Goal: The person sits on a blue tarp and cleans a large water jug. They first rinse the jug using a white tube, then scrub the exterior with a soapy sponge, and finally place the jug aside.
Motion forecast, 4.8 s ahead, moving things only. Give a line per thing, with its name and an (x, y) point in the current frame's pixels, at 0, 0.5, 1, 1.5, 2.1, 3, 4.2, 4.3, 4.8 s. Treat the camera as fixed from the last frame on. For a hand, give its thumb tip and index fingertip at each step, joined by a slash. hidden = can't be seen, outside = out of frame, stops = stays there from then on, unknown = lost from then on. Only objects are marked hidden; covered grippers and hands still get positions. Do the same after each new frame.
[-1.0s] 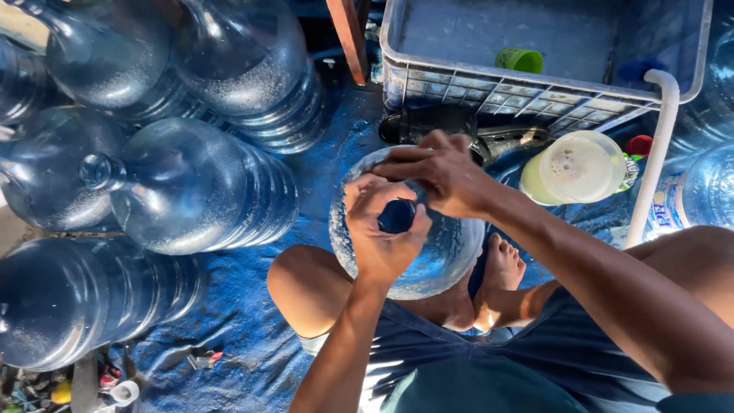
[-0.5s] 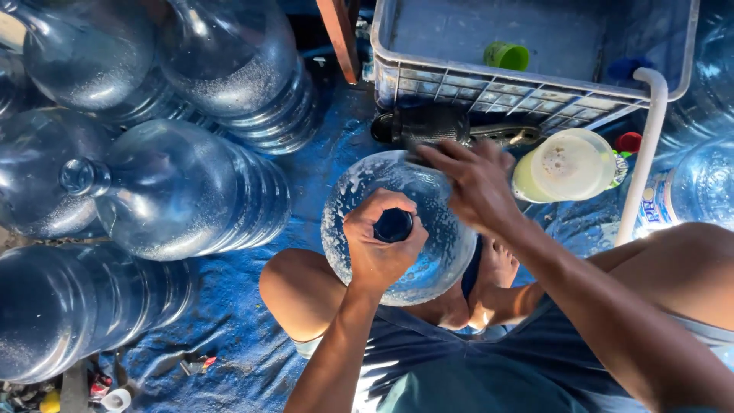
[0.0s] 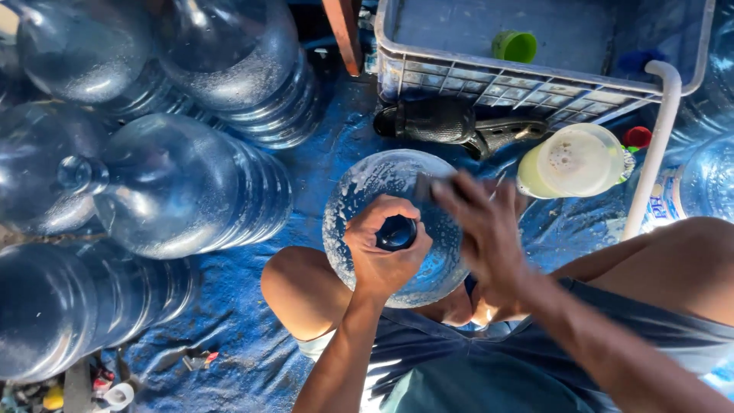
soapy large blue water jug: (399, 228) (411, 225) (414, 226) (417, 220) (409, 225) (398, 231) (389, 230) (391, 229) (420, 226)
flat scrubbing sponge: (428, 189) (466, 223) (480, 197) (492, 235) (377, 151) (336, 174) (368, 156) (410, 142) (484, 185)
right hand: (467, 216)/(434, 183) (482, 246)/(470, 224) (487, 223)/(490, 191) (488, 258)/(503, 224) (417, 164)/(385, 155) (355, 161)/(322, 180) (383, 165)/(348, 165) (432, 152)/(401, 135) (494, 220)/(482, 187)

